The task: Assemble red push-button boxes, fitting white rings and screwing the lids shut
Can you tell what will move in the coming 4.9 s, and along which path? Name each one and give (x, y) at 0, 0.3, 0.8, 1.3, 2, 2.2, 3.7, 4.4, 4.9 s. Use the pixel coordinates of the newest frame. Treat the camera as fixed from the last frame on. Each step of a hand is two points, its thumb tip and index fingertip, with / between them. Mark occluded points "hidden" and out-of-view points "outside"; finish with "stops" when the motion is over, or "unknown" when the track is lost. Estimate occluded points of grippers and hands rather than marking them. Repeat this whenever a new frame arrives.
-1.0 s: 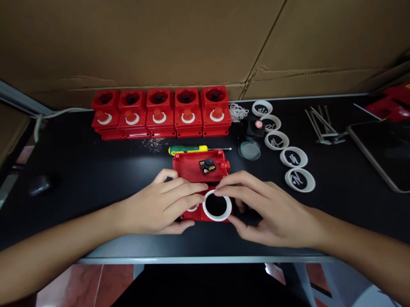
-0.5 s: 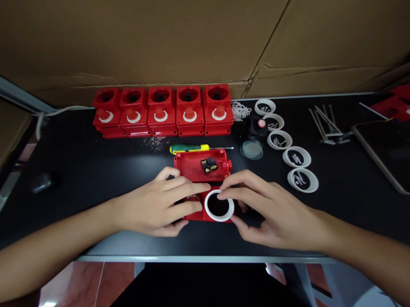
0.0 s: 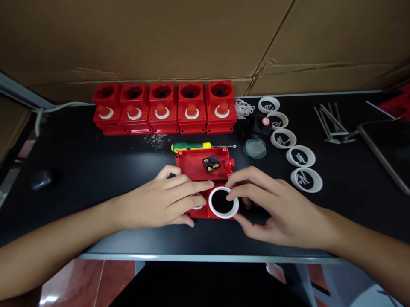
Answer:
right hand: (238, 211)/(230, 200) (232, 216)/(228, 192) (236, 215)/(223, 190) (235, 214)/(229, 197) (234, 211)/(227, 186) (235, 213)/(232, 189) (235, 219)/(232, 195) (234, 209)/(235, 196) (235, 209)/(236, 201)

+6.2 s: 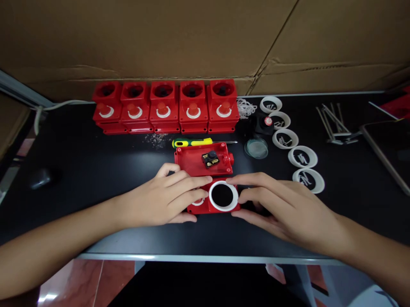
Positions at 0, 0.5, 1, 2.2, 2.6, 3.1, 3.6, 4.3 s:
white plastic ring: (224, 195) (223, 193) (222, 195) (223, 197) (223, 197) (223, 199) (223, 198) (230, 214)
left hand: (199, 214)/(204, 196) (198, 214)/(204, 196) (198, 213)/(204, 196) (199, 214)/(206, 195) (199, 214)/(207, 194) (198, 212)/(207, 198) (198, 212)/(211, 201) (190, 214)/(206, 208)
right hand: (237, 210)/(238, 201) (238, 206)/(242, 199) (237, 206)/(226, 188) (238, 210)/(229, 187) (235, 210)/(223, 187) (236, 213)/(227, 189) (236, 212)/(226, 188) (276, 160)/(269, 151)

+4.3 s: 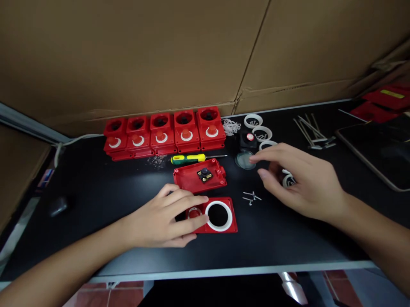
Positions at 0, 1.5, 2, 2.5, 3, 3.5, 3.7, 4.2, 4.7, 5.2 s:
black module with red-white label: (249, 140) (249, 140) (249, 140) (249, 138) (252, 138) (237, 165) (220, 181) (207, 176) stops
left hand: (193, 228)/(206, 220) (195, 227)/(206, 207) (198, 228)/(206, 207) (197, 228)/(205, 207) (198, 228)/(206, 207) (200, 234)/(208, 211) (202, 237)/(211, 214) (200, 233)/(210, 212) (199, 228)/(211, 204) (199, 228)/(208, 205)
right hand: (260, 171)/(252, 164) (271, 142)/(272, 140) (254, 148)/(255, 138) (250, 148)/(248, 134) (251, 147)/(251, 136) (235, 178)/(245, 168) (223, 194)/(227, 185) (238, 179)/(234, 174) (247, 170)/(254, 159) (251, 170)/(254, 158)

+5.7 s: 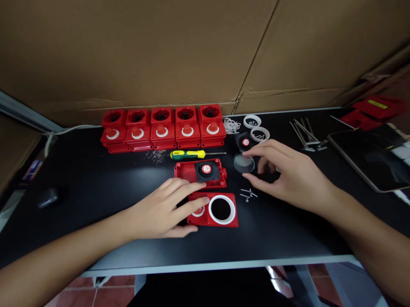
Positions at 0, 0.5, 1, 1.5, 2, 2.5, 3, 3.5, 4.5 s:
red box lid with push button: (212, 210) (211, 211) (211, 211) (213, 211) (212, 212) (207, 213) (207, 218) (217, 229) (202, 174)
white plastic ring: (222, 209) (222, 209) (222, 209) (222, 209) (222, 209) (222, 209) (216, 216) (225, 231) (210, 169)
clear round plastic cover: (244, 163) (218, 171) (208, 168) stops
left hand: (195, 223)/(205, 202) (197, 224)/(204, 201) (198, 225)/(205, 200) (199, 224)/(205, 200) (196, 224)/(202, 202) (194, 231)/(194, 210) (198, 244)/(196, 224) (195, 242)/(201, 227) (185, 192)/(181, 169)
right hand: (246, 173)/(245, 158) (222, 182)/(219, 164) (210, 181)/(211, 162) (208, 182)/(212, 163) (230, 163)/(233, 157) (278, 144)/(267, 156) (270, 147)/(263, 156) (269, 158)/(261, 162) (222, 191)/(223, 157)

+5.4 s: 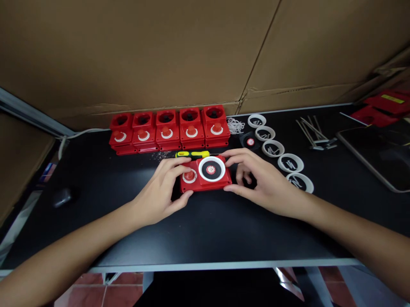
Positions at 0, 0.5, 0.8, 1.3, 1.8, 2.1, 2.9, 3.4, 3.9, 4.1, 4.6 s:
red box lid with push button: (205, 174) (205, 175) (200, 183) (200, 184) (200, 184) (200, 183) (196, 178) (199, 185) (201, 188) stops
white plastic ring: (212, 169) (213, 170) (208, 177) (206, 179) (207, 179) (206, 178) (201, 173) (205, 181) (207, 185) stops
red box base: (206, 183) (205, 185) (201, 190) (201, 192) (202, 189) (202, 188) (197, 182) (201, 189) stops
black module with red-white label: (211, 170) (211, 170) (207, 178) (206, 179) (206, 179) (205, 179) (200, 173) (205, 181) (206, 184) stops
clear round plastic cover: (212, 170) (212, 170) (207, 178) (206, 179) (207, 179) (206, 178) (200, 173) (204, 182) (206, 185) stops
small silver screw: (251, 190) (251, 190) (251, 190) (251, 190) (251, 190) (251, 190) (251, 190) (248, 184) (245, 182) (246, 181) (244, 170)
left hand: (189, 188)/(192, 173) (188, 190)/(195, 173) (183, 198)/(207, 181) (183, 199)/(207, 178) (194, 200)/(199, 171) (193, 198)/(196, 168) (189, 191)/(190, 158) (191, 198)/(195, 165) (192, 202)/(198, 170) (192, 201)/(198, 170) (190, 206)/(195, 171)
right hand: (225, 188)/(225, 170) (223, 189)/(226, 173) (221, 196)/(222, 180) (221, 197)/(220, 181) (224, 197)/(219, 178) (268, 148)/(259, 152) (257, 186)/(258, 182) (249, 186)/(250, 186) (249, 183)/(248, 182) (250, 180)/(250, 181) (252, 172)/(250, 174)

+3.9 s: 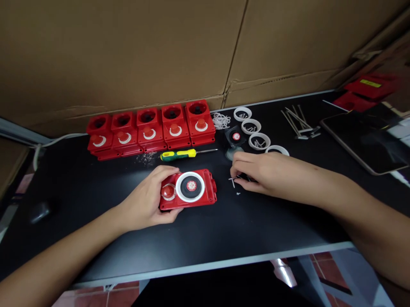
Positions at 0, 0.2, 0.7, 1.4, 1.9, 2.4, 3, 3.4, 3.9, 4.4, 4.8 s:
green and yellow screwdriver: (185, 153) (185, 153) (185, 153) (185, 153) (185, 153) (185, 153) (185, 153) (185, 153) (190, 157) (294, 109) (276, 142)
small silver screw: (233, 178) (234, 177) (229, 168) (229, 164) (214, 167) (204, 173) stops
left hand: (180, 204)/(181, 172) (180, 204)/(182, 172) (177, 210)/(177, 174) (174, 207)/(178, 180) (177, 209)/(174, 188) stops
right hand: (236, 179)/(236, 179) (237, 176)/(238, 177) (237, 169)/(235, 172) (235, 163)/(227, 162) (219, 166)/(216, 166) (209, 177)/(205, 173) (246, 136)/(242, 136) (215, 161)/(205, 151) (208, 160)/(204, 159) (225, 147)/(235, 141) (247, 149)/(249, 140)

